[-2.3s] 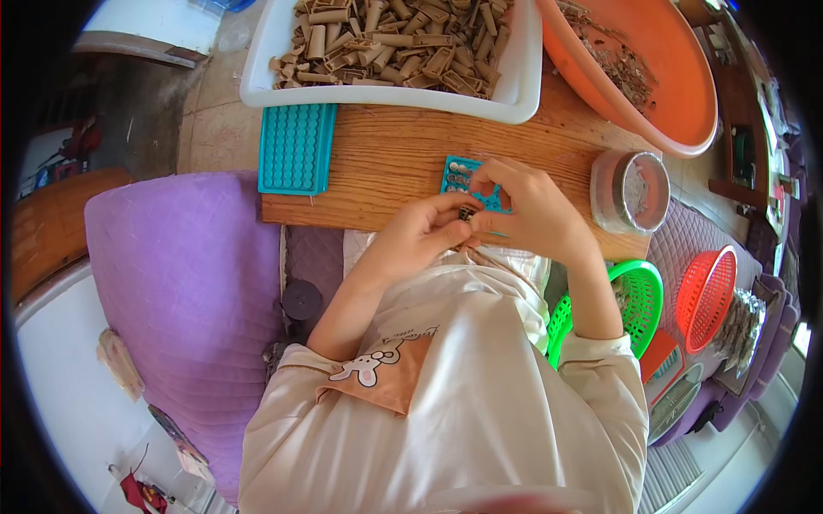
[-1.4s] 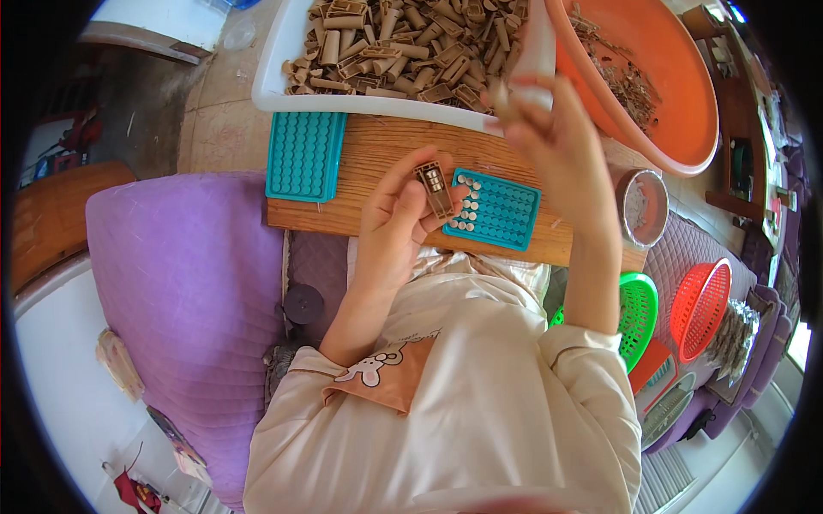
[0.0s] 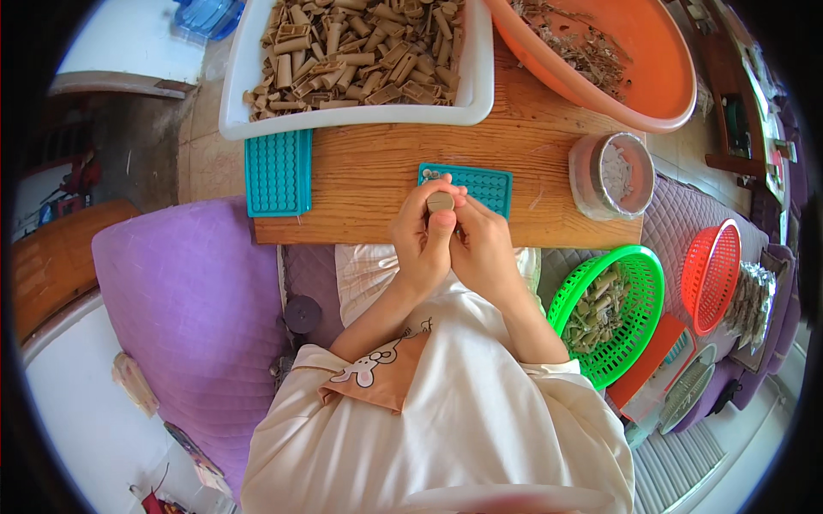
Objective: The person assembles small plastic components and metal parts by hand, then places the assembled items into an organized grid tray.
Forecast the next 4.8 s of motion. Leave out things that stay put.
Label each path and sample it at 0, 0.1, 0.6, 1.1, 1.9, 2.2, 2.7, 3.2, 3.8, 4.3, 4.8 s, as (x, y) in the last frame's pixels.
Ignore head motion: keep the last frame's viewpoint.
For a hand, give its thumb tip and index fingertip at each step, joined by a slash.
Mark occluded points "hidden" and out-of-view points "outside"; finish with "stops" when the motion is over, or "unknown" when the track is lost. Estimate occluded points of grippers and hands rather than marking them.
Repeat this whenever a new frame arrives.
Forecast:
tan plastic casing half: (437, 203) (446, 200) (410, 190) (463, 205) (497, 227) (488, 240) (473, 247) (468, 243) (463, 238) (459, 233) (488, 214)
tan plastic casing cover: (445, 203) (454, 201) (414, 190) (464, 202) (500, 227) (491, 240) (477, 247) (472, 243) (467, 238) (462, 233) (492, 214)
small clear plastic tab: hidden hidden hidden hidden hidden (510, 227) (490, 238) (483, 232) (477, 225) (469, 220) hidden
left hand: (449, 210)/(451, 189) (457, 206)/(460, 187) (375, 184)/(427, 174) (441, 195)/(458, 175) (483, 206)/(508, 201) (476, 220)/(503, 211) (467, 233)/(488, 219) (466, 228)/(482, 216) (462, 223)/(480, 211) (457, 216)/(473, 206) (495, 228)/(482, 198)
right hand: (444, 226)/(440, 206) (446, 223)/(446, 202) (618, 164)/(621, 159) (611, 163)/(614, 158) (552, 203)/(561, 201) (511, 235)/(524, 230) (508, 245)/(509, 241) (496, 239)/(496, 237) (487, 232)/(489, 226) (480, 217)/(481, 211) (489, 233)/(499, 200)

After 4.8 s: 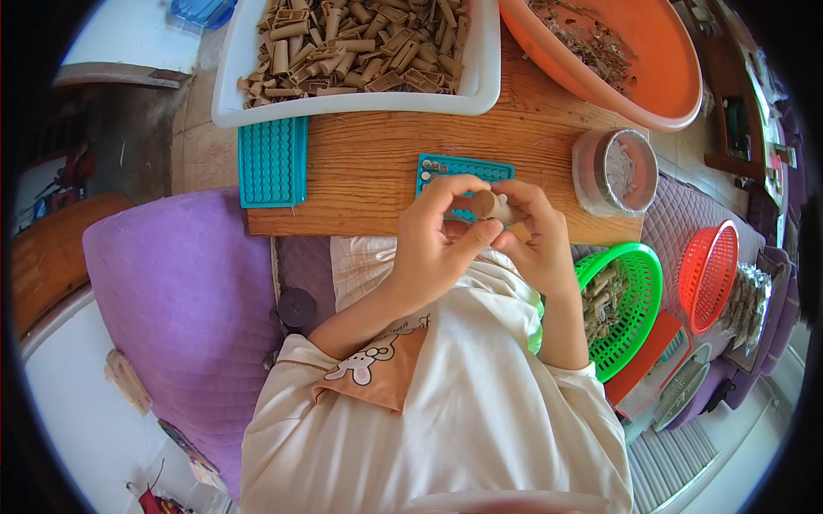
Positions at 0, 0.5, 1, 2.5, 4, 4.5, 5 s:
tan plastic casing half: (492, 207) (490, 250) (508, 236) hidden hidden hidden hidden
tan plastic casing cover: (496, 207) (494, 247) (511, 231) hidden hidden hidden hidden
tan plastic casing half: hidden hidden hidden hidden (444, 92) (442, 204) (423, 207)
LED wire module with metal contacts: hidden hidden hidden hidden (547, 139) (493, 193) (471, 209)
left hand: (499, 222)/(487, 190) (497, 259)/(457, 248) (517, 259)/(482, 231) (471, 248)/(431, 151) (454, 92)/(437, 75) (477, 206)/(487, 170) (465, 220)/(462, 192)
right hand: (492, 227)/(504, 193) (497, 262)/(487, 238) (511, 242)/(498, 216) (612, 24)/(607, 12) (533, 145)/(558, 127) (489, 202)/(511, 182) (479, 220)/(498, 206)

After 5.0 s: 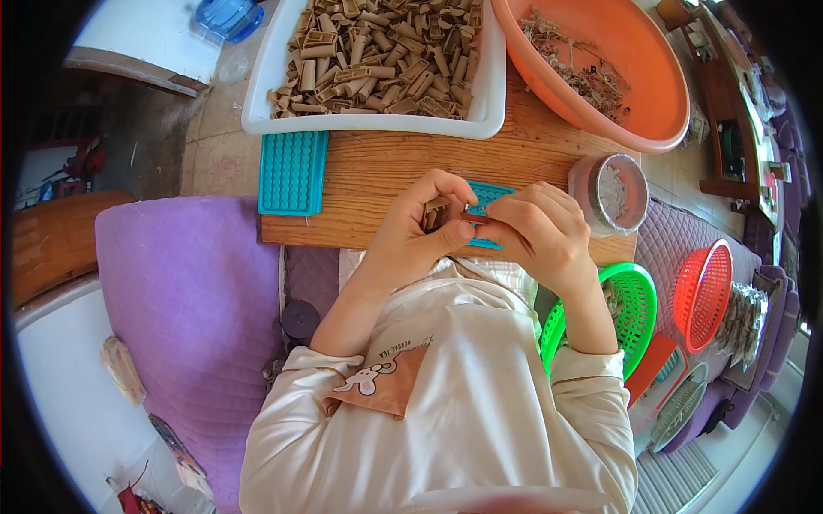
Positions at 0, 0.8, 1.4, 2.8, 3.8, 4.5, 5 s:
tan plastic casing half: (436, 216) (457, 220) (454, 212) (443, 205) (415, 228) (429, 240) (441, 242)
LED wire module with metal contacts: (477, 218) (467, 228) (458, 219) (442, 205) (415, 224) hidden hidden
left hand: (472, 227)/(470, 204) (451, 230)/(463, 193) (459, 227)/(463, 187) (433, 203)/(443, 177) (414, 225)/(418, 200) (429, 234)/(436, 214) (445, 239)/(453, 219)
right hand: (484, 230)/(500, 215) (469, 234)/(480, 228) (469, 237)/(472, 229) (470, 220)/(478, 186) (452, 201)/(454, 186) (446, 242)/(440, 229) (455, 236)/(453, 230)

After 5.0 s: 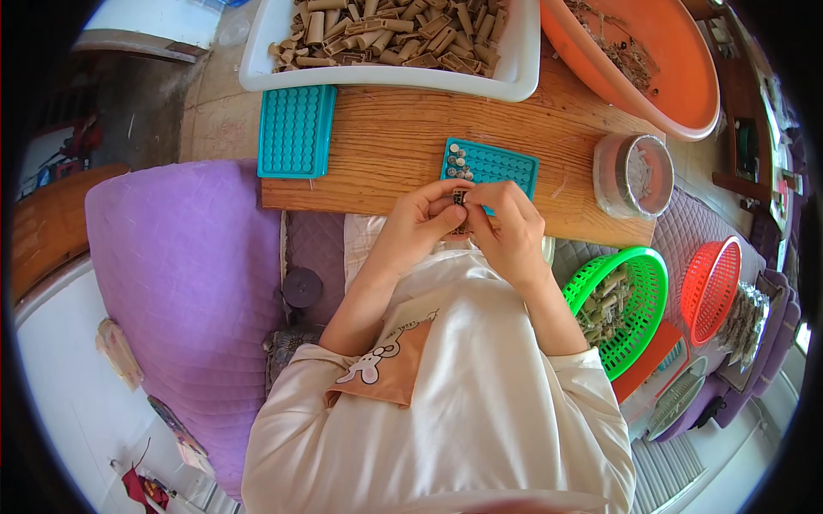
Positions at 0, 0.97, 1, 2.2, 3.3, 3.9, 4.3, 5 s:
tan plastic casing half: (459, 211) (439, 207) (441, 208) (433, 215) (451, 215) (472, 227) (452, 199) (481, 174)
silver button cell battery: hidden (456, 189) (455, 194) (435, 201) hidden hidden hidden hidden
left hand: (464, 208)/(473, 187) (440, 200)/(447, 180) (442, 202)/(450, 182) (432, 204)/(445, 192) (454, 211)/(463, 191) (473, 235)/(488, 226) (451, 192)/(464, 171) (481, 184)/(480, 145)
right hand: (476, 205)/(474, 199) (470, 191)/(478, 181) (466, 196)/(474, 188) (474, 174)/(473, 163) (467, 211)/(470, 207) (471, 170)/(450, 147) (444, 20)/(432, 18) (499, 201)/(510, 180)

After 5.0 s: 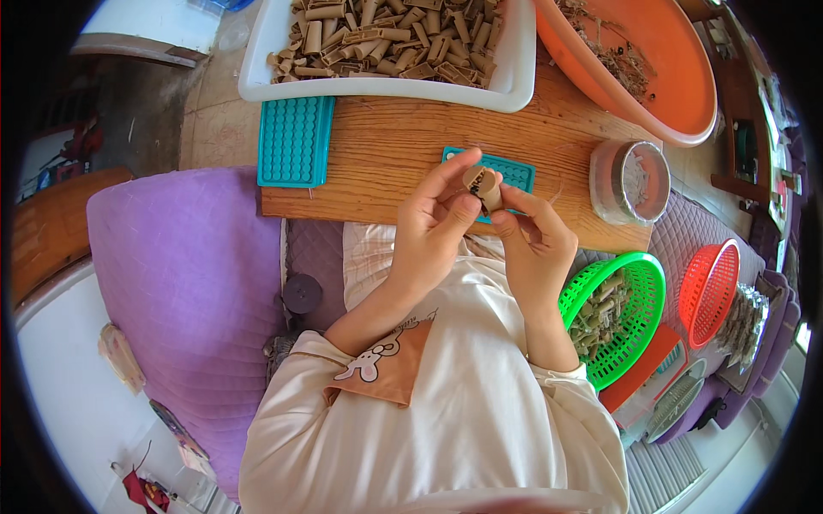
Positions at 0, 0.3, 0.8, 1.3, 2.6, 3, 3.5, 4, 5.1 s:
tan plastic casing half: (476, 185) (491, 193) (489, 190) (490, 193) (525, 217) (514, 224) (516, 226) (510, 227) hidden
tan plastic casing cover: (489, 190) (510, 197) (495, 195) (496, 194) (528, 217) (517, 224) (520, 226) (514, 228) hidden
small clear plastic tab: hidden hidden hidden hidden (553, 201) (529, 213) (540, 216) (528, 217) hidden
left hand: (476, 196)/(475, 156) (496, 210)/(494, 168) (507, 209)/(498, 170) (502, 200)/(503, 184) (509, 188)/(538, 190) (513, 205)/(529, 197) (514, 206)/(538, 201) (506, 206)/(527, 204) (478, 137)/(480, 117)
right hand: (494, 211)/(505, 190) (507, 218)/(516, 199) (495, 214)/(506, 200) (482, 214)/(481, 211) (568, 200)/(571, 196) (539, 214)/(544, 208) (550, 216)/(557, 215) (538, 218)/(547, 214) (633, 294)/(643, 278)

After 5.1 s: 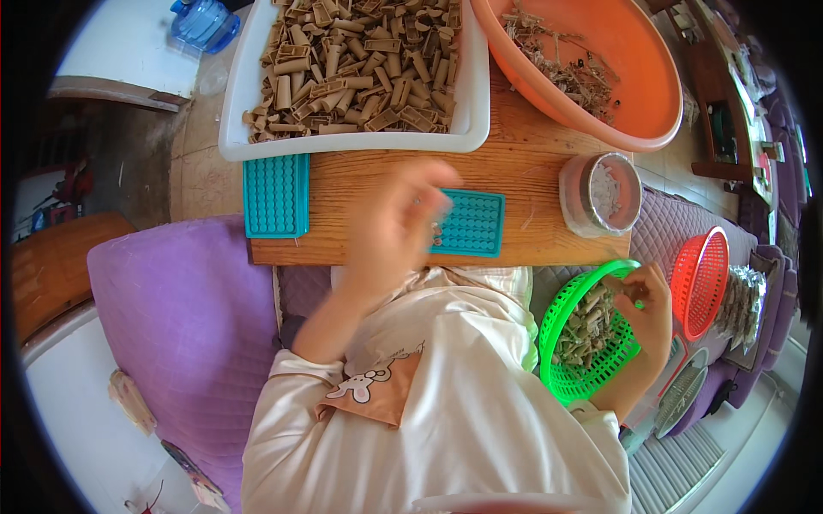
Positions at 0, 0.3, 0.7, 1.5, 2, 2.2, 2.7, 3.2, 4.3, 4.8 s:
tan plastic casing half: hidden hidden (318, 75) (283, 82) (280, 88) (293, 81) (297, 85) (405, 147) (482, 205) (436, 277)
LED wire module with metal contacts: hidden hidden hidden (632, 31) (628, 58) hidden hidden hidden hidden hidden
LED wire module with metal contacts: hidden hidden hidden hidden hidden hidden hidden (588, 56) (574, 150) hidden
left hand: (435, 185)/(436, 163) (327, 99)/(323, 83) (326, 80)/(321, 70) (300, 83)/(282, 53) (302, 80)/(271, 61) (309, 80)/(289, 62) (317, 83)/(289, 63) (429, 138)/(432, 113) (519, 202)/(507, 177) (455, 273)/(453, 265)
right hand: (613, 304)/(622, 286) (642, 263)/(640, 234) (590, 75)/(587, 65) (685, 32)/(678, 21) (636, 53)/(630, 46) (638, 65)/(637, 52) (570, 34)/(567, 24) (592, 65)/(589, 48) (576, 173)/(570, 153) unknown

